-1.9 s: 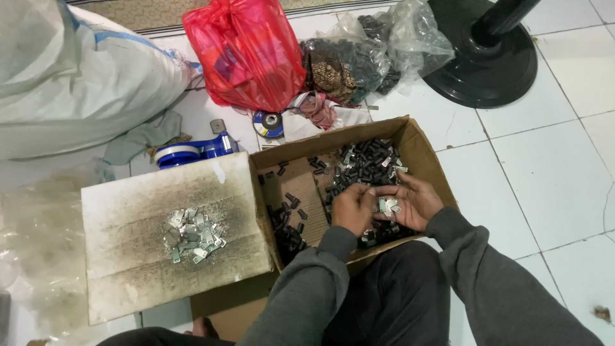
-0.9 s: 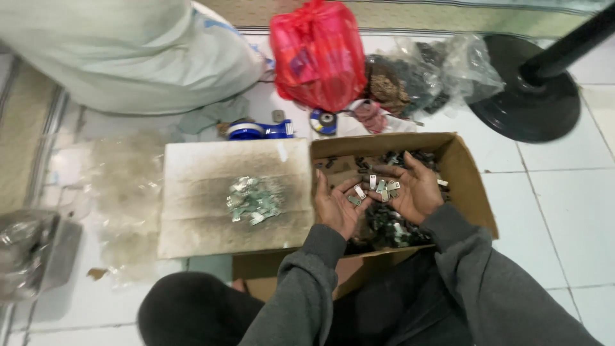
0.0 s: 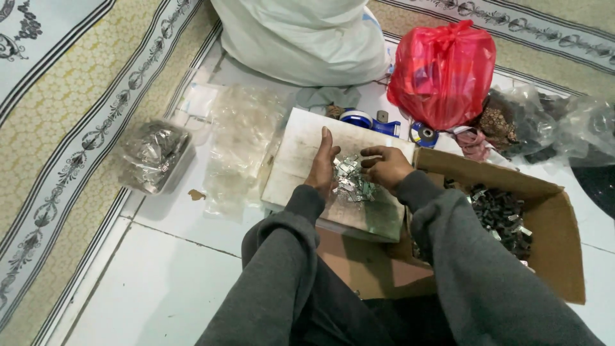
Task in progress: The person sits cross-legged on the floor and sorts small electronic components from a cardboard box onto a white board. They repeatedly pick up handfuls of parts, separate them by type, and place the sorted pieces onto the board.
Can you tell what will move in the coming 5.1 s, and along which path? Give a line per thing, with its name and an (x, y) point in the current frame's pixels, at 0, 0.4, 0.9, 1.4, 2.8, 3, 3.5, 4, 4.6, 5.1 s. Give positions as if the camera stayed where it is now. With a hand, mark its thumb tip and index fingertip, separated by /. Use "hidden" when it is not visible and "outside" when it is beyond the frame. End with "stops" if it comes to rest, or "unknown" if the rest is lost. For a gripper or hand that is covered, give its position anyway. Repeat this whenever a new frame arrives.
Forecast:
left hand: (326, 126)/(329, 137) (343, 127)/(351, 144) (454, 210)/(440, 199) (433, 247)/(428, 252) (438, 240)/(442, 234) (439, 238)/(443, 234) (447, 229)/(445, 214) (432, 255)/(431, 246) (445, 232)/(435, 235) (444, 239)/(443, 243)
right hand: (369, 176)/(362, 153) (379, 167)/(372, 146) (473, 206)/(469, 197) (469, 253)/(464, 242) (444, 258)/(451, 251) (441, 255)/(449, 250) (491, 227)/(492, 229) (446, 257)/(447, 249) (442, 250)/(448, 248) (497, 241)/(491, 233)

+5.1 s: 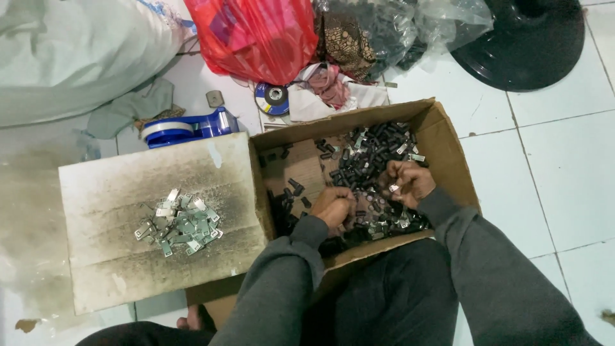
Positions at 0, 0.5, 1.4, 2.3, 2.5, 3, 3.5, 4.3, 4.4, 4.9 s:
handful of small metal plates: (394, 188) (394, 184) (394, 177) (379, 187) (340, 197) (198, 207) hidden hidden hidden hidden
few small metal plates: hidden hidden hidden (334, 199) (300, 205) (172, 218) hidden hidden hidden hidden
left hand: (352, 205)/(353, 209) (343, 223)/(339, 223) (352, 194)/(348, 197) (326, 180)/(332, 176) (293, 189)/(303, 185) (136, 202)/(185, 202) (50, 234)/(133, 206) (322, 214)/(316, 199) (337, 222)/(333, 205) (347, 238)/(346, 236)
right hand: (403, 184)/(396, 176) (376, 224)/(380, 209) (393, 171)/(389, 171) (384, 154)/(360, 172) (337, 166)/(314, 181) (195, 199)/(188, 197) (179, 214)/(189, 183) (381, 182)/(377, 169) (380, 199)/(377, 184) (368, 244)/(367, 227)

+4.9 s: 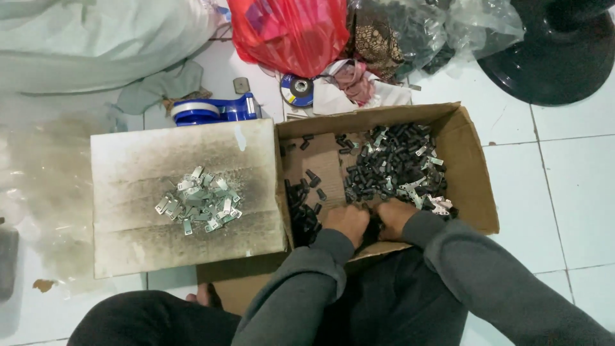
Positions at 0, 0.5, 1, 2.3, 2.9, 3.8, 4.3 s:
left hand: (357, 228)/(356, 226) (357, 207)/(357, 194) (350, 203)/(349, 210) (359, 201)/(355, 203) (363, 222)/(359, 226) (362, 227)/(359, 232) (365, 222)/(359, 230)
right hand: (375, 237)/(375, 221) (377, 208)/(377, 193) (364, 226)/(372, 221) (389, 223)/(394, 212) (416, 191)/(416, 192) (394, 207)/(396, 199) (393, 196)/(387, 196)

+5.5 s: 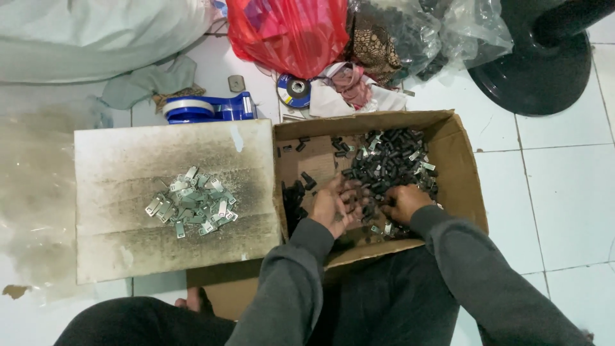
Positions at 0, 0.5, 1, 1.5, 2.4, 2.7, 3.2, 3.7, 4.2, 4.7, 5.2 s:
pile of small metal plates: (193, 202) (193, 202) (193, 202) (193, 202) (193, 202) (197, 191) (206, 188) (203, 186) (200, 190) (209, 189) (182, 192)
handful of small metal plates: hidden (424, 194) (401, 198) (317, 210) hidden hidden hidden hidden hidden hidden hidden
few small metal plates: (344, 204) (342, 203) (347, 204) (283, 216) hidden hidden hidden hidden hidden hidden hidden
left hand: (343, 179)/(360, 185) (326, 172)/(355, 185) (300, 179)/(354, 176) (229, 209)/(285, 187) (128, 185)/(162, 148) (221, 212)/(148, 160) (215, 258)/(168, 165) (202, 196)/(190, 154) (191, 209)/(187, 160) (212, 213)/(179, 151) (351, 230)/(350, 226)
right hand: (385, 207)/(388, 203) (442, 175)/(426, 185) (470, 172)/(395, 165) (355, 193)/(325, 186) (226, 163)/(199, 146) (264, 164)/(247, 149) (217, 259)/(215, 178) (187, 214)/(178, 160) (182, 202)/(170, 164) (235, 181)/(225, 150) (380, 213)/(382, 203)

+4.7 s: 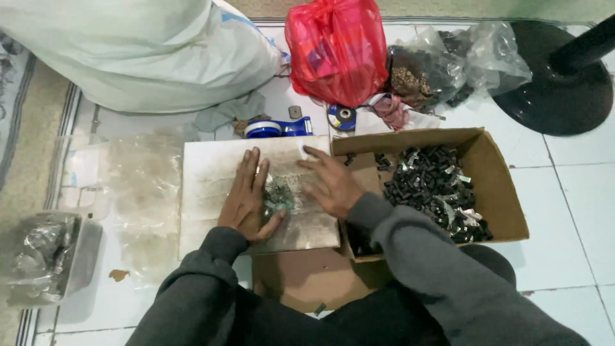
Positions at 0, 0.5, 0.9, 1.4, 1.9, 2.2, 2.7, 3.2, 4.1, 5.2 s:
left hand: (284, 211)/(268, 158) (395, 241)/(393, 238) (400, 241)/(396, 248) (409, 245)/(398, 253) (416, 246)/(405, 247) (418, 249)/(406, 249) (417, 242)/(418, 238) (420, 234)/(422, 233) (424, 224)/(419, 223) (396, 245)/(392, 250)
right hand: (304, 185)/(296, 161) (420, 228)/(421, 220) (415, 248)/(417, 240) (436, 218)/(436, 217) (434, 242)/(431, 231) (426, 235)/(434, 230) (481, 185)/(469, 188) (446, 249)/(450, 236) (463, 183)/(465, 184) (419, 243)/(424, 241)

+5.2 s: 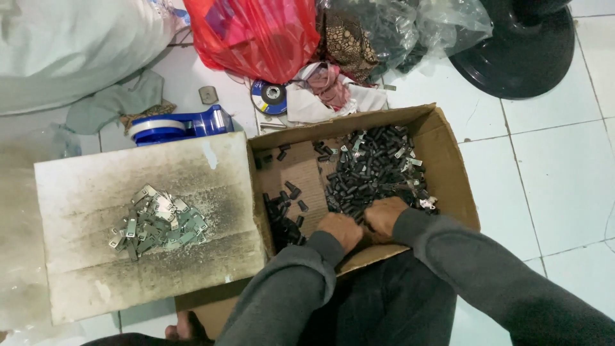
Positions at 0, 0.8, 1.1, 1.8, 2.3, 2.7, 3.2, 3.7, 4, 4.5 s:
handful of small metal plates: hidden hidden hidden hidden (381, 186) (411, 195) (404, 191) (407, 191) (413, 197) (395, 203)
left hand: (347, 234)/(344, 240) (354, 212)/(346, 230) (359, 211)/(357, 216) (380, 216)/(377, 224) (355, 193)/(343, 204) (347, 195)/(346, 189) (380, 179)/(378, 184) (345, 194)/(350, 209) (322, 208)/(322, 221) (285, 229)/(301, 235)
right hand: (370, 230)/(376, 228) (368, 219)/(372, 222) (427, 199)/(428, 187) (387, 230)/(401, 221) (374, 186)/(386, 196) (396, 176)/(399, 189) (392, 175)/(390, 175) (400, 175)/(388, 176) (415, 194)/(388, 166) (419, 173)/(369, 174)

